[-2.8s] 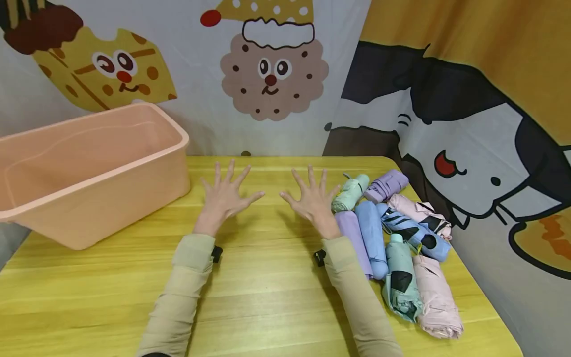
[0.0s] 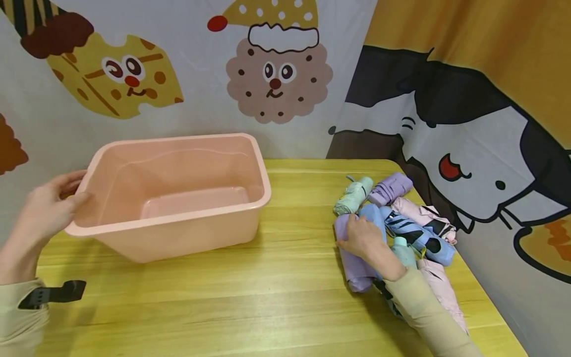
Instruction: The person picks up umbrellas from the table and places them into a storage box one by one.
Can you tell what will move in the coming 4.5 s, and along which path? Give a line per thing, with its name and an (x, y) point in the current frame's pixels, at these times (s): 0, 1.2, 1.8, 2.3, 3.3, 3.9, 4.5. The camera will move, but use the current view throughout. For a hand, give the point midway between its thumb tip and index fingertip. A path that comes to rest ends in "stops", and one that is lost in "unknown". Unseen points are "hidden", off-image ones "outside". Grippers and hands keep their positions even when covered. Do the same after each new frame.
pink plastic storage box: (177, 194) (241, 215) (253, 220) (252, 220) (256, 222) (261, 224) (270, 228)
long lavender folded umbrella: (353, 254) (353, 254) (353, 254) (359, 269) (367, 229) (371, 191) (366, 159)
left hand: (87, 178) (155, 195) (169, 200) (174, 185) (176, 188) (179, 190) (189, 194)
right hand: (348, 233) (346, 233) (350, 236) (345, 232) (361, 200) (371, 171) (361, 142)

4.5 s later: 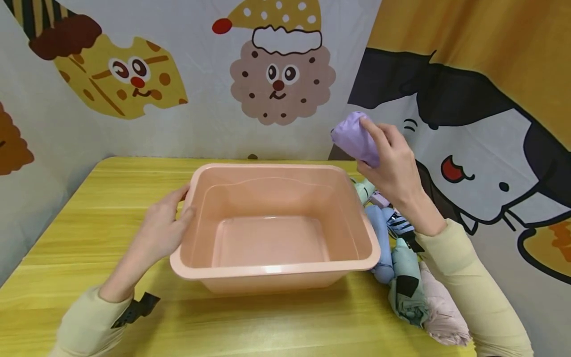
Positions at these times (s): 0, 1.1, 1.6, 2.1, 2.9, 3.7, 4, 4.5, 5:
long lavender folded umbrella: (366, 149) (272, 178) (251, 199) (239, 219) (236, 226) (237, 229) (247, 239) stops
right hand: (363, 141) (249, 190) (229, 216) (227, 243) (225, 251) (230, 248) (235, 238) (257, 176) (323, 134)

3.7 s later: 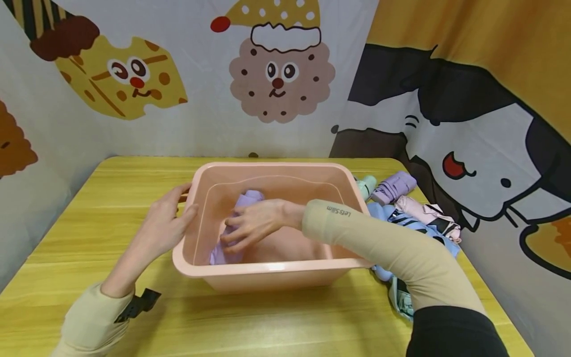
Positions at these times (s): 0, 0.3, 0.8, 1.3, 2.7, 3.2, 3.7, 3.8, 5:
long lavender folded umbrella: (236, 228) (246, 240) stops
light mint green folded umbrella: (365, 186) (365, 186) (365, 186) (365, 186) (365, 186) (365, 184) (366, 181) (366, 178) (367, 147)
right hand: (230, 247) (235, 237) (256, 176) (322, 132) (359, 192) unknown

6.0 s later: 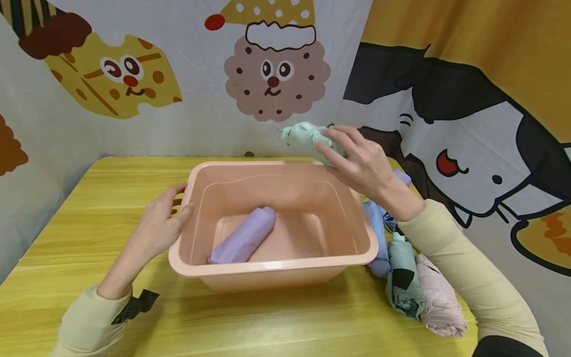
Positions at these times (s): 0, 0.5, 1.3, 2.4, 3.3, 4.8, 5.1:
light mint green folded umbrella: (314, 142) (282, 160) (250, 202) (243, 222) (266, 237) stops
short purple folded umbrella: (401, 178) (401, 178) (401, 178) (401, 178) (401, 178) (401, 178) (381, 183)
right hand: (322, 149) (292, 167) (249, 203) (244, 236) (267, 218) (397, 172) (392, 177)

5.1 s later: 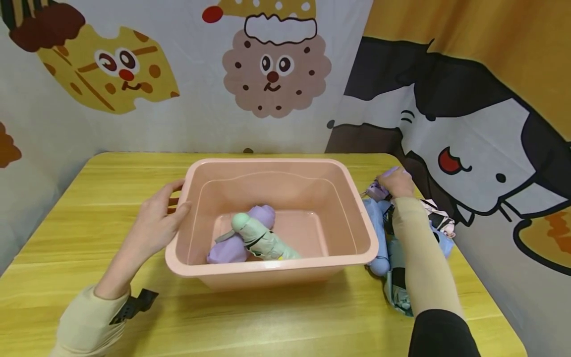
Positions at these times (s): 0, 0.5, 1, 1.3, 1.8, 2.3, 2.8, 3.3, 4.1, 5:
short purple folded umbrella: (386, 182) (386, 180) (376, 175) (375, 174) (373, 169) (372, 159) (374, 141) (366, 127) (342, 124) (282, 142)
right hand: (393, 175) (385, 178) (374, 178) (374, 178) (375, 172) (375, 162) (378, 144) (370, 132) (349, 133) (289, 150)

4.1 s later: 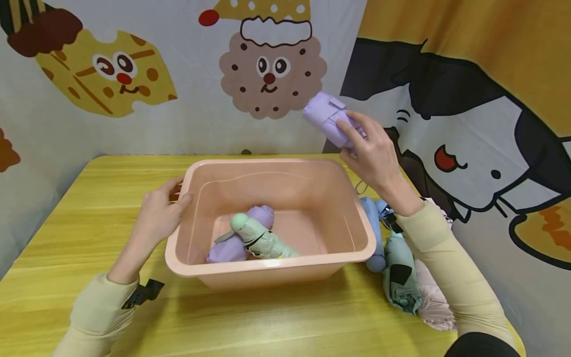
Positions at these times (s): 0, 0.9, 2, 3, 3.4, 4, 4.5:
short purple folded umbrella: (335, 122) (277, 140) (241, 199) (243, 203) (243, 207) (247, 215) (247, 215)
right hand: (345, 132) (285, 149) (235, 207) (238, 209) (239, 210) (255, 197) (291, 159)

